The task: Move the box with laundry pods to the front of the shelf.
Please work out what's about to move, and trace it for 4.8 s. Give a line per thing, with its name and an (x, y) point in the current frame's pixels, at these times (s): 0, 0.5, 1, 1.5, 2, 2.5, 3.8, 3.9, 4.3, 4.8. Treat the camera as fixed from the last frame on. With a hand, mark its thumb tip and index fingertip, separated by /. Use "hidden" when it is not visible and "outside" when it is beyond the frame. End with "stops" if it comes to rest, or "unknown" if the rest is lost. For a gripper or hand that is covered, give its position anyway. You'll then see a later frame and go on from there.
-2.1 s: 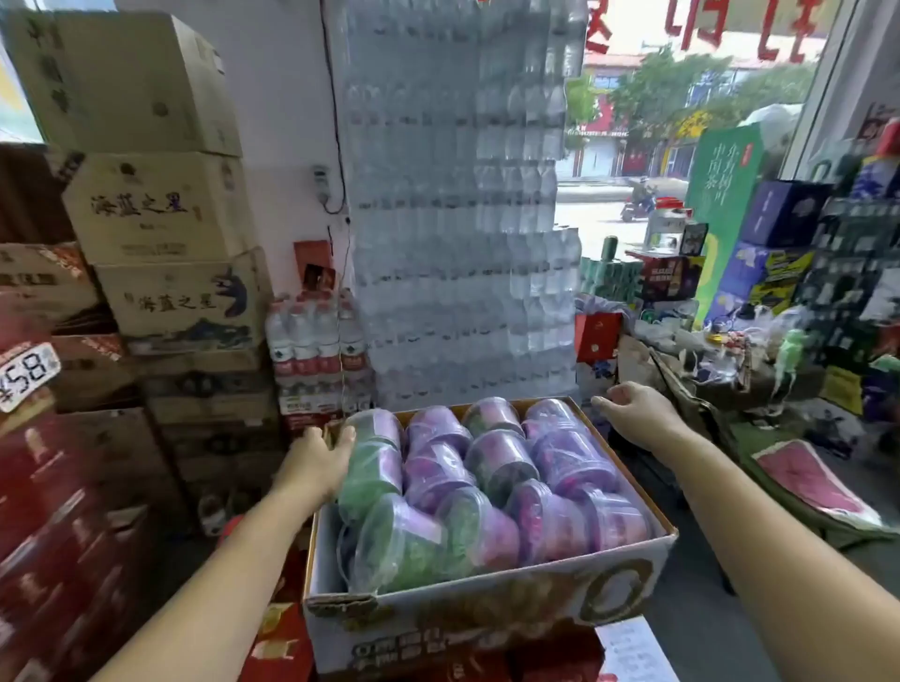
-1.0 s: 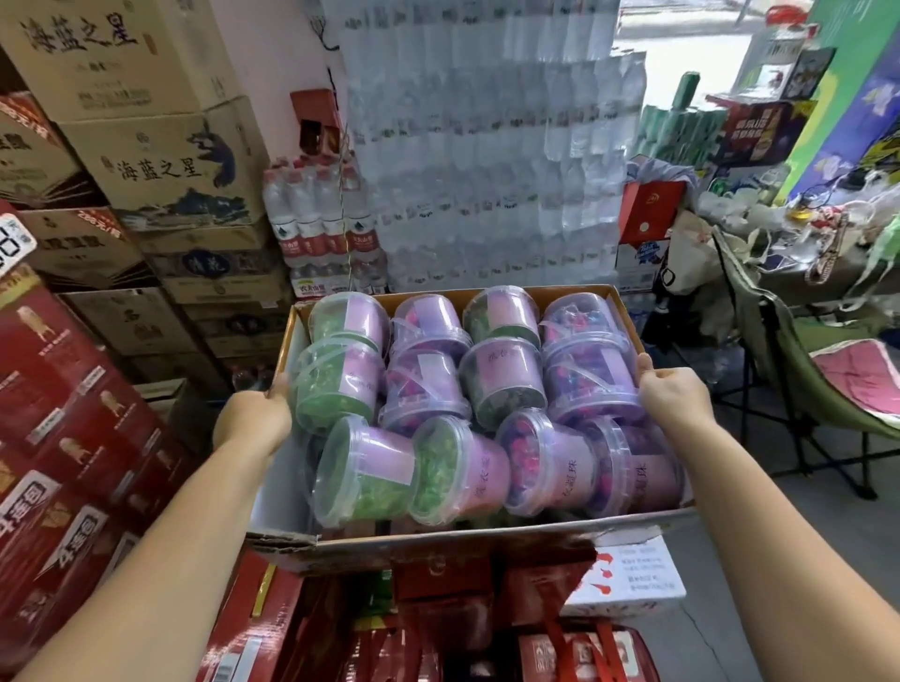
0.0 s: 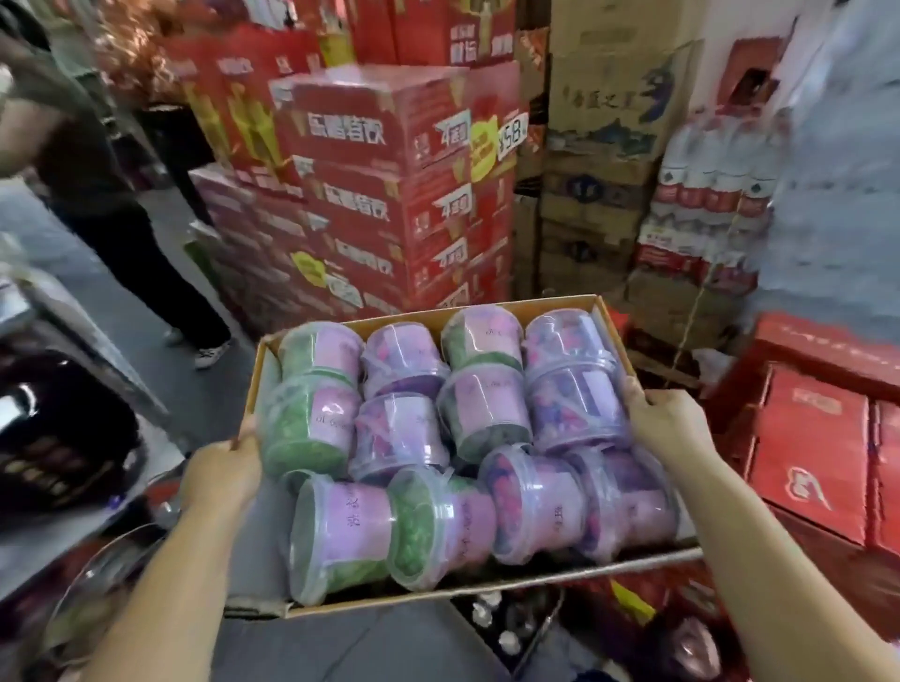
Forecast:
open cardboard box: (457, 450) outside outside outside outside outside outside outside outside outside
tub of green laundry pods: (442, 523) outside outside outside outside outside outside outside outside outside
tub of green laundry pods: (340, 534) outside outside outside outside outside outside outside outside outside
tub of pink and purple laundry pods: (398, 436) outside outside outside outside outside outside outside outside outside
tub of pink and purple laundry pods: (402, 357) outside outside outside outside outside outside outside outside outside
tub of green laundry pods: (487, 409) (332, 678) outside outside outside outside outside outside outside outside
left hand: (250, 413)/(254, 455) outside outside unknown
right hand: (626, 379)/(625, 417) (417, 536)/(435, 559) outside outside outside outside outside outside outside outside

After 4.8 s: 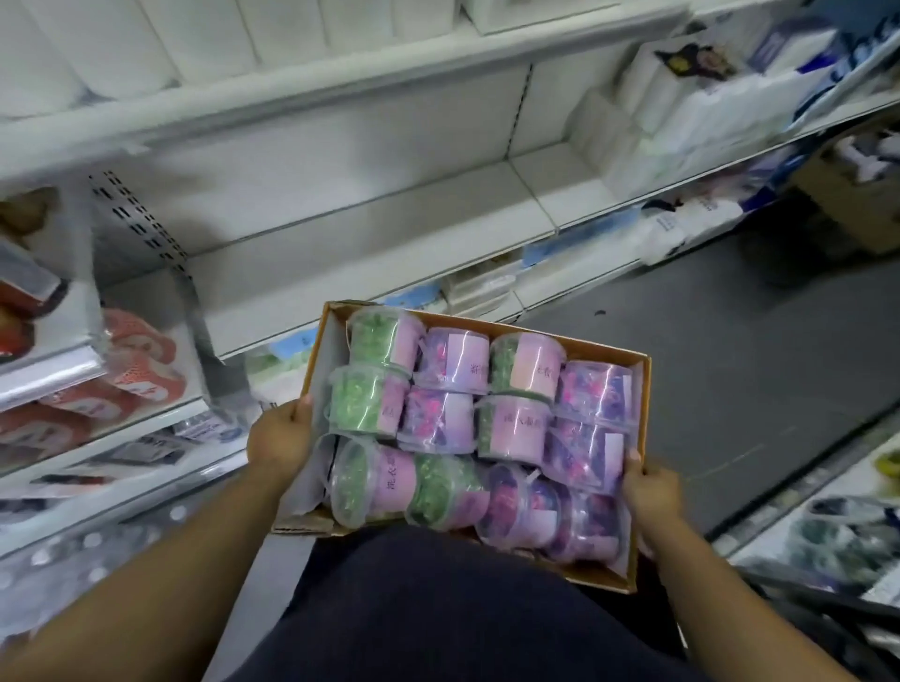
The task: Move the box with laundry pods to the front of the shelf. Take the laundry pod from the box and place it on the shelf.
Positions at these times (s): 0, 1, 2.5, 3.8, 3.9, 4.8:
open cardboard box: (467, 439) (457, 364) (439, 365) stops
tub of green laundry pods: (447, 492) (482, 367) (466, 398) (457, 393) (458, 392) (478, 300)
tub of green laundry pods: (371, 481) (430, 404) (423, 414) (421, 409) (420, 408) (441, 396)
tub of pink and purple laundry pods: (437, 420) (436, 356) (421, 368) stops
tub of pink and purple laundry pods: (454, 360) (418, 313) (412, 335) stops
tub of green laundry pods: (513, 429) (480, 329) (457, 349) (459, 342) stops
left hand: (305, 393)/(310, 427) (352, 378)/(366, 397) (368, 402)/(368, 403) (417, 394)/(411, 407) (414, 393)/(407, 404) (472, 304)/(452, 293)
right hand: (632, 450)/(618, 472) (549, 292)/(552, 314) (511, 333)/(505, 338) (448, 394)/(462, 379) (451, 394)/(463, 380) (477, 282)/(468, 297)

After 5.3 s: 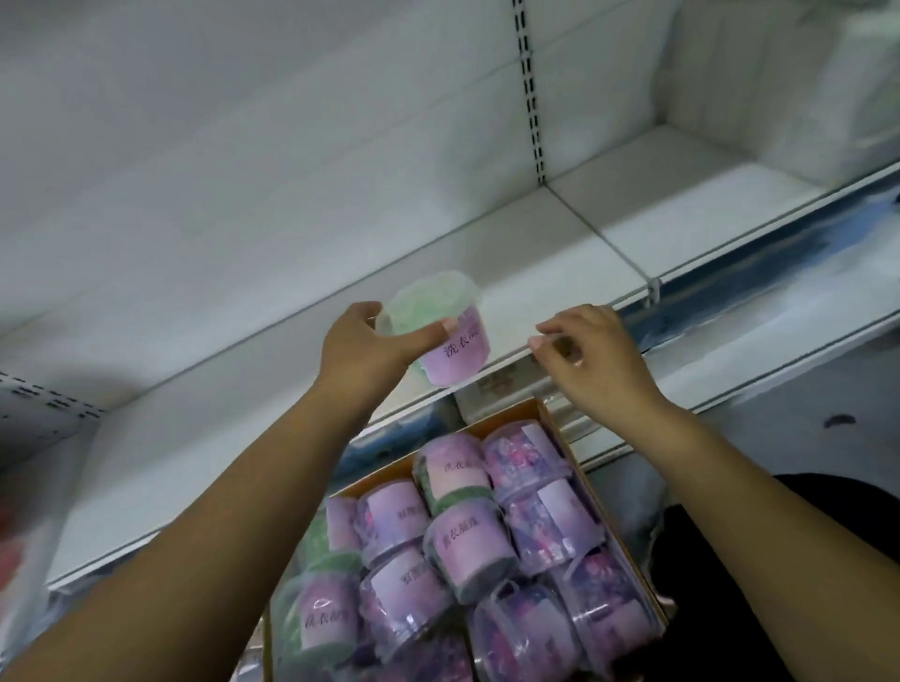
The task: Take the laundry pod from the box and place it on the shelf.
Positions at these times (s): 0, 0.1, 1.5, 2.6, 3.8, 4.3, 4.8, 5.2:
tub of green laundry pods: (439, 329) (452, 313) (517, 192) stops
tub of green laundry pods: outside outside outside outside outside outside outside (331, 589)
left hand: (452, 321)/(390, 301) (473, 311)/(410, 276) (533, 189)/(506, 166) (292, 671)/(236, 675) outside outside outside/(335, 658) (302, 590)/(338, 560)
right hand: (533, 338)/(535, 332) (541, 337)/(544, 324) (564, 267)/(560, 256) (378, 615)/(367, 549) outside/(331, 678) outside/(307, 633) outside/(347, 598) (335, 636)/(352, 525)

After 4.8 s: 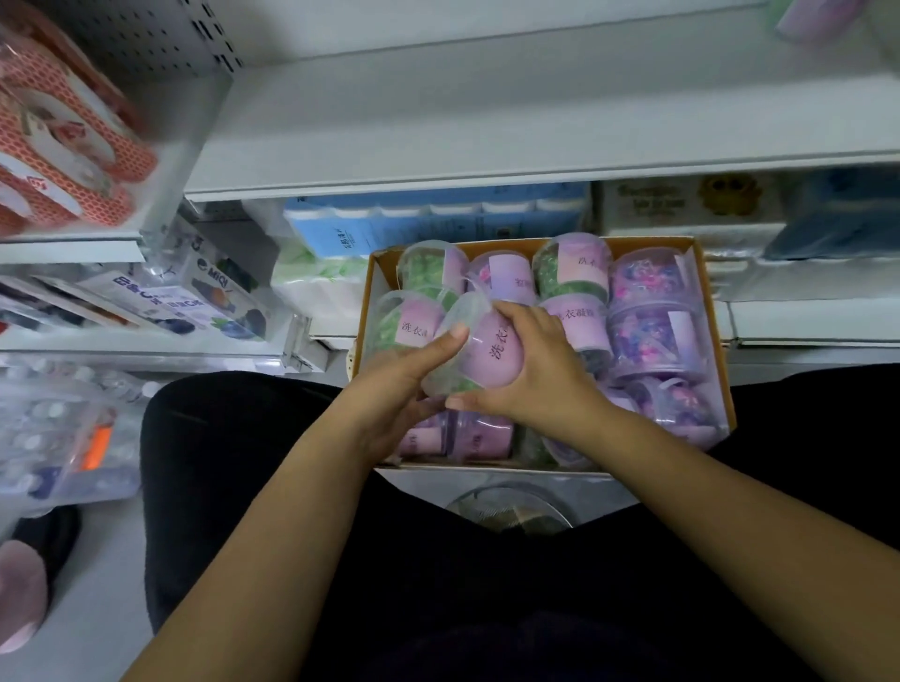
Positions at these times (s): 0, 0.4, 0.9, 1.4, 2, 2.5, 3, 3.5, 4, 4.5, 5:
tub of green laundry pods: (475, 347) (525, 263) (638, 158) (728, 16) (714, 10) outside stops
tub of pink and purple laundry pods: (484, 352) (484, 352) (484, 352) (484, 352) (484, 352) (484, 352) (484, 352) (484, 352) (484, 352) (476, 350) (463, 335)
left hand: (466, 334)/(470, 340) (515, 243)/(527, 250) (690, 98)/(609, 130) (790, 14)/outside (764, 14)/outside outside outside (560, 170)/(539, 151) (391, 369)/(344, 388) (383, 366)/(348, 382) (424, 319)/(443, 335)
right hand: (450, 400)/(490, 303) (528, 295)/(546, 229) (647, 213)/(703, 103) (761, 128)/(798, 80) (748, 134)/(782, 92) (743, 134)/(779, 89) (737, 135)/(772, 88) (614, 229)/(622, 179) (475, 394)/(496, 309) (458, 379)/(487, 317) (487, 321)/(484, 344)

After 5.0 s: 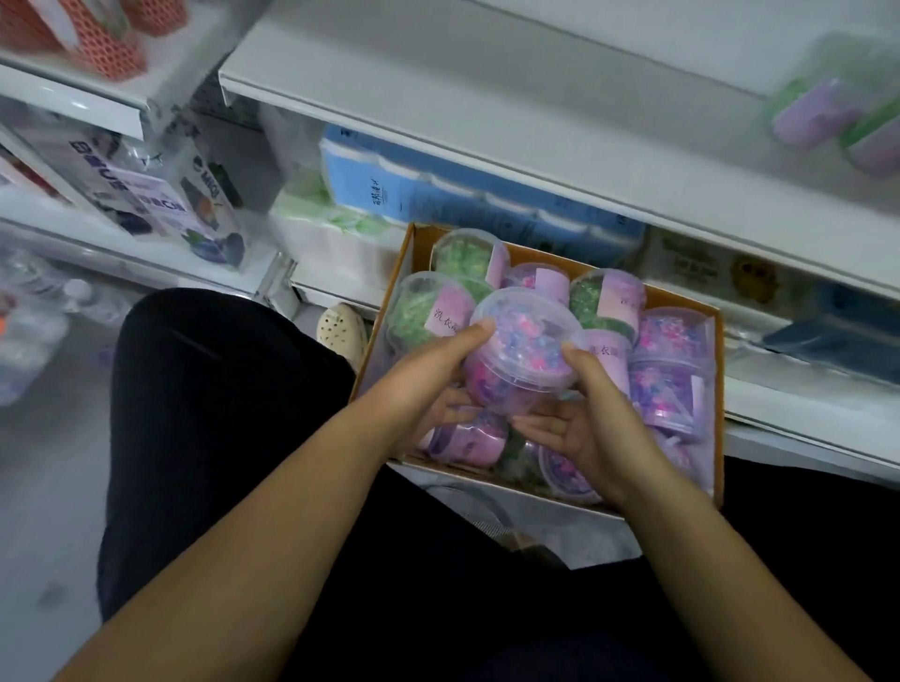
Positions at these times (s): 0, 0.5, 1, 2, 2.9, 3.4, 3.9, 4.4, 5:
tub of pink and purple laundry pods: (520, 349) (529, 338) (683, 93) (626, 25) (634, 19) stops
tub of pink and purple laundry pods: (539, 285) (539, 285) (539, 285) (539, 285) (539, 285) (532, 303) (561, 260) (576, 200) (551, 167)
left hand: (499, 325)/(498, 342) (506, 271)/(507, 337) (550, 116)/(528, 118) (511, 138)/(500, 99) (506, 183)/(495, 111) (478, 182)/(479, 128) (550, 174)/(543, 160) (563, 175)/(552, 205) (528, 67)/(517, 167)
right hand: (559, 345)/(533, 362) (541, 363)/(558, 293) (691, 102)/(729, 74) (627, 55)/(638, 10) (559, 246)/(576, 214) (532, 322)/(556, 260) (596, 249)/(625, 245) (628, 198)/(603, 217) (584, 168)/(587, 127)

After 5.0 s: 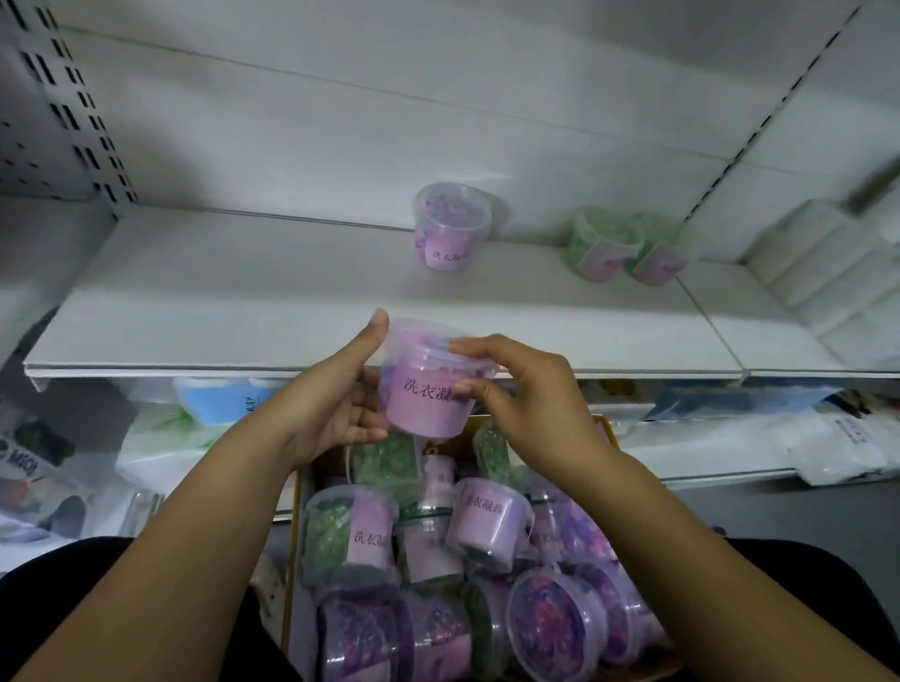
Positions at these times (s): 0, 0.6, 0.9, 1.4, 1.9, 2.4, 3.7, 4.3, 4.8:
tub of pink and purple laundry pods: (432, 380) (410, 303) (385, 274) (361, 227) (365, 218) (367, 218) (381, 222) stops
tub of green laundry pods: (489, 522) (489, 522) (489, 522) (489, 522) (489, 522) (489, 522) (493, 519) (466, 525) (472, 524)
left hand: (387, 315)/(401, 388) (314, 354)/(268, 325) (312, 355)/(265, 325) (310, 348)/(257, 317) (308, 341)/(258, 320) (310, 348)/(261, 320) (377, 609)/(312, 564) (411, 551)/(348, 510) (534, 520)/(474, 501)
right hand: (463, 382)/(454, 349) (426, 346)/(422, 309) (422, 301)/(390, 271) (431, 240)/(366, 210) (408, 254)/(374, 205) (413, 276)/(378, 209) (502, 566)/(533, 486) (512, 582)/(516, 486) (584, 574)/(548, 480)

